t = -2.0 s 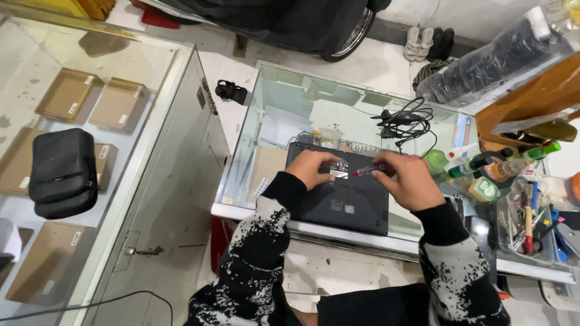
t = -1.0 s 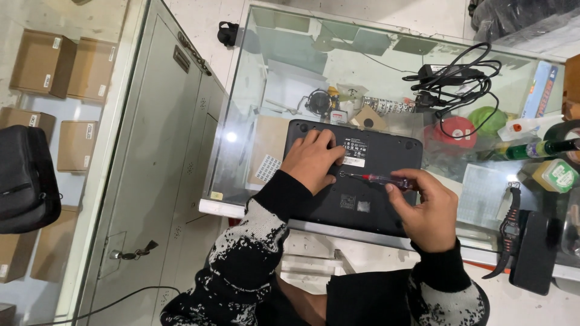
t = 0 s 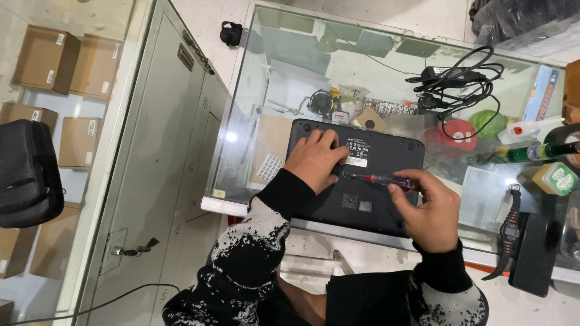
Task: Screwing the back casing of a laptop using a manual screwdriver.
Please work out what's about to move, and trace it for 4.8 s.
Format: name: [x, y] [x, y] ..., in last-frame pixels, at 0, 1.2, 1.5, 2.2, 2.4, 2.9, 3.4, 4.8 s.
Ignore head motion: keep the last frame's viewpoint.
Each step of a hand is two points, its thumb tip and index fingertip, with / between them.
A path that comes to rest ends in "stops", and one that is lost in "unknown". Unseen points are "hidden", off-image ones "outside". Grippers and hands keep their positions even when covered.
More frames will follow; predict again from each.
screwdriver with clear purple handle and red collar: [382, 179] [413, 132] [413, 136] [418, 135] [421, 131] [421, 130] [421, 129] [378, 166]
left hand: [333, 179]/[338, 165] [329, 154]/[323, 159] [338, 187]/[333, 184] [367, 168]/[361, 171] [372, 168]/[370, 168] [371, 170]/[372, 167] [360, 170]/[370, 167] [359, 193]/[356, 132]
right hand: [394, 183]/[398, 174] [433, 123]/[425, 119] [433, 126]/[425, 121] [439, 125]/[433, 120] [441, 123]/[436, 117] [443, 122]/[436, 115] [442, 121]/[435, 114] [385, 161]/[388, 160]

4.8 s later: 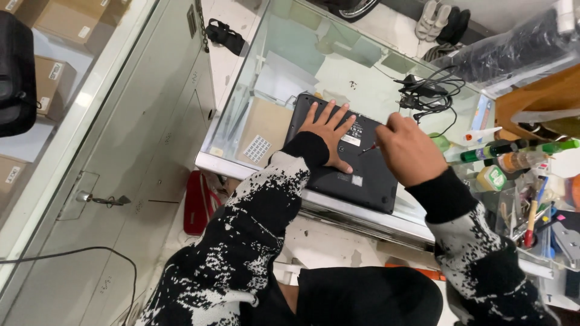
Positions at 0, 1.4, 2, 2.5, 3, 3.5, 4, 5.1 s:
screwdriver with clear purple handle and red collar: [374, 147] [370, 149] [371, 152] [418, 123] [416, 115] [415, 120] [408, 127] [407, 133]
left hand: [353, 173]/[354, 118] [353, 172]/[353, 118] [353, 173]/[352, 119] [345, 106]/[346, 100] [353, 93]/[358, 81] [355, 90]/[356, 88] [363, 118]/[361, 113] [366, 124]/[366, 118]
right hand: [381, 142]/[385, 141] [376, 146]/[377, 144] [375, 152]/[375, 150] [422, 125]/[418, 119] [418, 122]/[416, 114] [423, 122]/[416, 115] [408, 132]/[413, 121] [406, 135]/[410, 127]

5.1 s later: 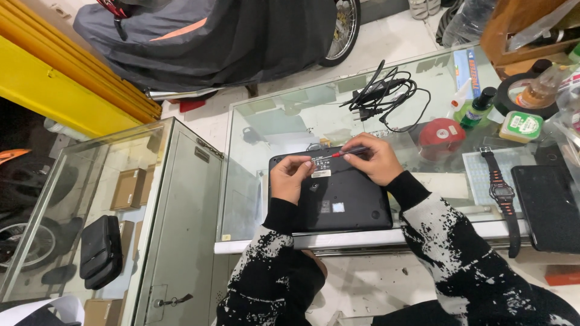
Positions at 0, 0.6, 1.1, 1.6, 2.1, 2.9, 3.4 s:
screwdriver with clear purple handle and red collar: [343, 153] [342, 155] [321, 170] [310, 173] [305, 176] [303, 170] [292, 172]
left hand: [312, 164]/[310, 158] [301, 161]/[298, 152] [310, 184]/[302, 156] [310, 182]/[301, 154] [310, 182]/[301, 155] [313, 181]/[308, 176] [308, 182]/[298, 177]
right hand: [343, 156]/[343, 147] [344, 155]/[343, 149] [324, 171]/[322, 166] [314, 178]/[314, 171] [310, 179]/[314, 174] [308, 169]/[307, 163] [296, 175]/[303, 174]

